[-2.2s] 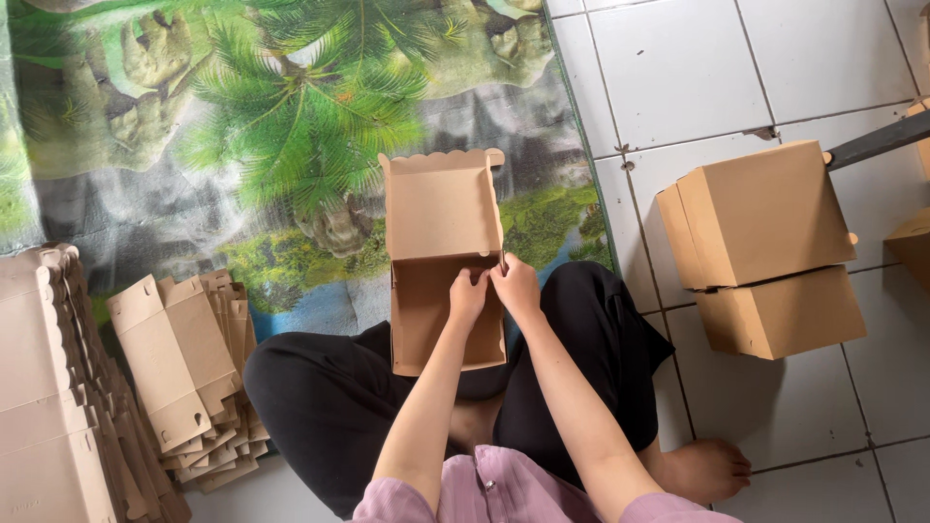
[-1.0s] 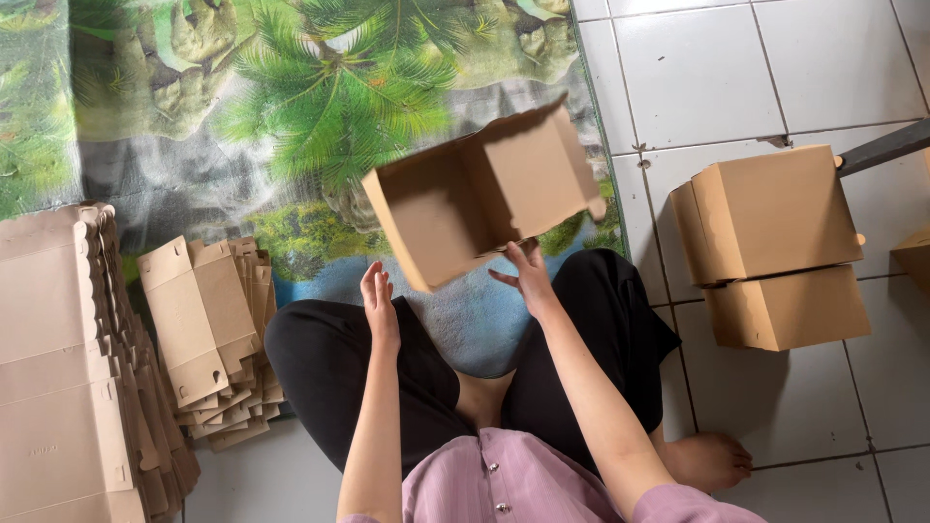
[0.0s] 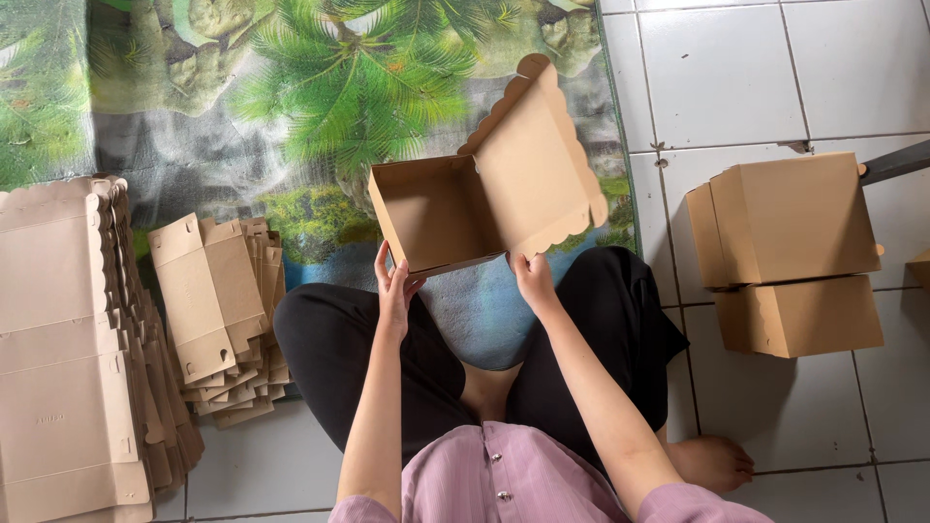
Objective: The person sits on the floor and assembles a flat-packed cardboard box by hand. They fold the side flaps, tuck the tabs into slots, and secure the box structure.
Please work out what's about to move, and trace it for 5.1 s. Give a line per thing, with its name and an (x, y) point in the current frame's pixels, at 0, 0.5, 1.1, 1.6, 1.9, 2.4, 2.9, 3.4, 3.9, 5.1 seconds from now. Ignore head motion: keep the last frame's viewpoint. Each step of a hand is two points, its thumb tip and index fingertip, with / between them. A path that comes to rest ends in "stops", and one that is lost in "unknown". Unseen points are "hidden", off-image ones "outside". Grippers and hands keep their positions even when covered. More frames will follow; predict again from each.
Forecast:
brown cardboard box with scalloped lid: (482, 196) (500, 197) (487, 218) (477, 217) (461, 238) (444, 252) (439, 241) (465, 253) (467, 245) (459, 241)
left hand: (403, 261)/(383, 243) (445, 283)/(420, 270) (424, 199)/(414, 187) (427, 177)/(435, 174) (399, 207)/(394, 181) (391, 238)/(386, 235) (393, 258)/(363, 241) (475, 319)/(456, 320) (471, 310)/(457, 302) (446, 294)/(442, 289)
right hand: (520, 260)/(520, 264) (543, 238)/(565, 221) (544, 242)/(549, 226) (540, 239)/(541, 226) (527, 233)/(523, 217) (529, 276)/(500, 238) (503, 339)/(474, 322) (483, 321)/(504, 311) (486, 290)/(498, 279) (477, 280)/(480, 275)

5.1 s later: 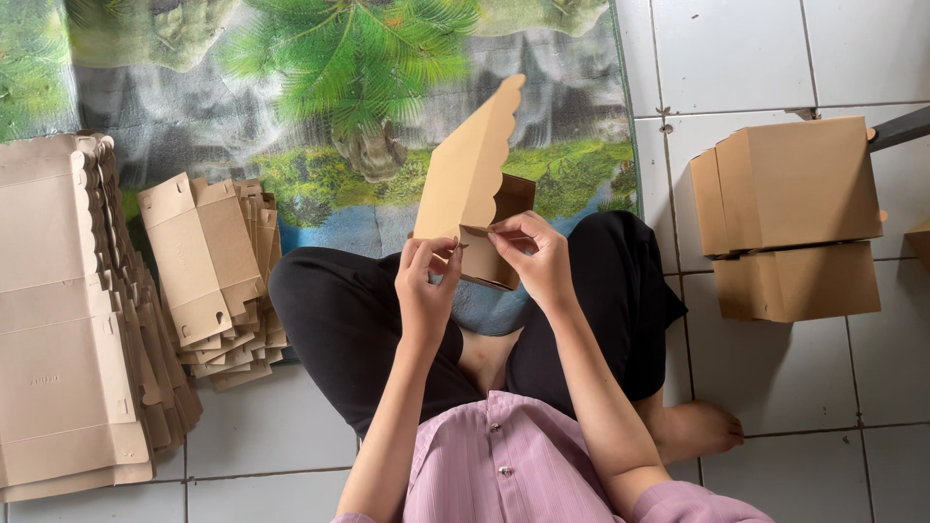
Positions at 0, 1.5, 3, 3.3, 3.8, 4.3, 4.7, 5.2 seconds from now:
brown cardboard box with scalloped lid: (472, 196) (482, 193) (480, 197) (481, 197) (482, 167) (464, 168) (462, 186) (480, 176)
left hand: (458, 251)/(454, 246) (489, 247)/(483, 245) (486, 248)/(468, 216) (483, 246)/(467, 215) (481, 239)/(502, 253) (453, 207)/(480, 204) (429, 206)/(439, 204) (420, 223)/(430, 222)
right hand: (490, 236)/(492, 231) (492, 245)/(498, 238) (477, 256)/(483, 254) (476, 249)/(484, 253) (494, 183)/(498, 190) (473, 211)/(519, 201) (548, 192)/(570, 182) (573, 117)/(583, 94)

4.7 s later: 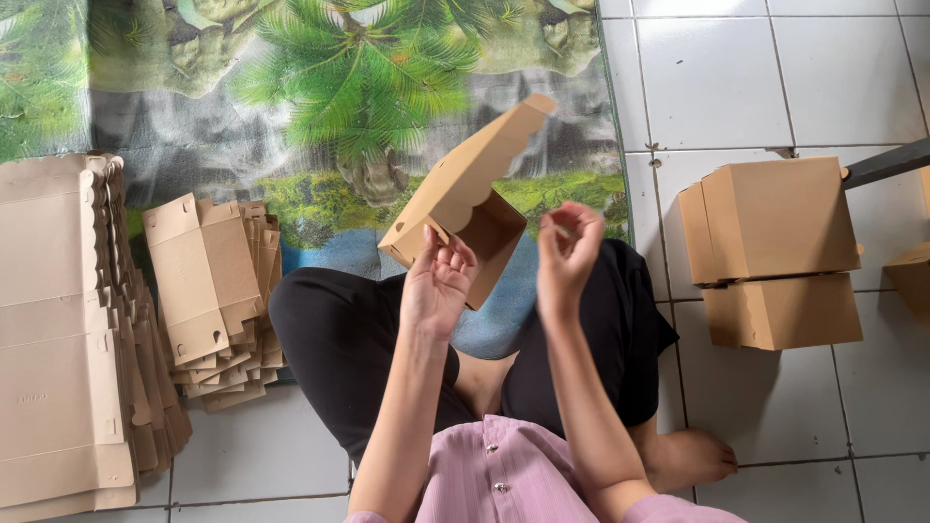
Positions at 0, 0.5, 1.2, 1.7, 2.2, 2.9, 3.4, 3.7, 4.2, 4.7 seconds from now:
brown cardboard box with scalloped lid: (462, 211) (480, 201) (469, 216) (480, 229) (484, 223) (485, 213) (486, 213) (489, 216) (481, 212) (484, 220)
left hand: (431, 229)/(440, 227) (423, 245)/(432, 244) (522, 275)/(511, 220) (482, 255)/(483, 260) (490, 257)/(488, 252) (518, 265)/(510, 263) (523, 269)/(514, 270) (525, 270)/(516, 271) (507, 268)/(499, 268) (475, 260)/(464, 269)
right hand: (544, 218)/(565, 209) (567, 149)/(576, 128) (542, 237)/(549, 248) (498, 270)/(518, 262) (533, 253)/(539, 249) (535, 256)/(543, 256) (532, 257)/(539, 256) (540, 263)/(546, 257) (522, 274)/(524, 258) (499, 293)/(482, 271)

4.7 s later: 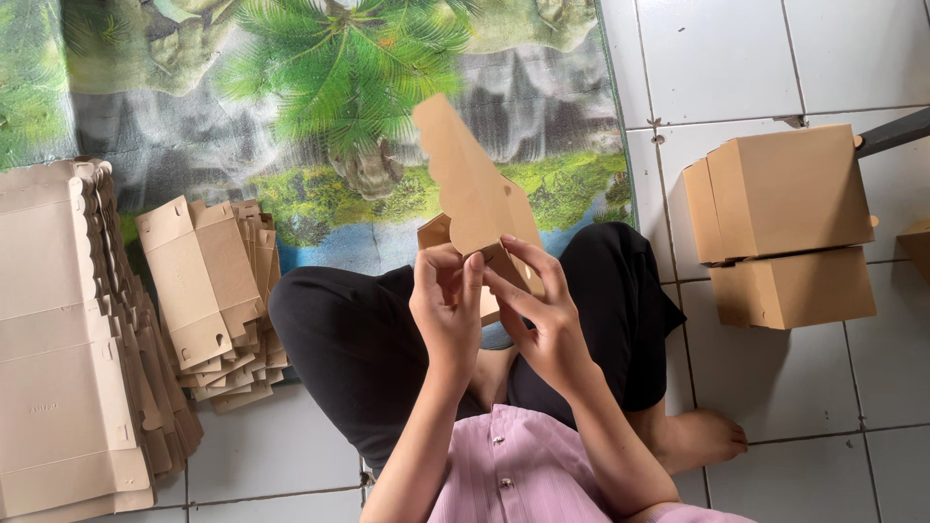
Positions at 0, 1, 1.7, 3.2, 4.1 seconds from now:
brown cardboard box with scalloped lid: (480, 218) (479, 221) (483, 228) (521, 195) (511, 200)
left hand: (472, 259)/(462, 268) (455, 259)/(443, 253) (487, 268)/(472, 249) (445, 296)/(420, 235) (444, 303)/(412, 231)
right hand: (499, 293)/(479, 273) (471, 310)/(469, 254) (492, 299)/(526, 237) (596, 274)/(618, 242) (603, 280)/(612, 254)

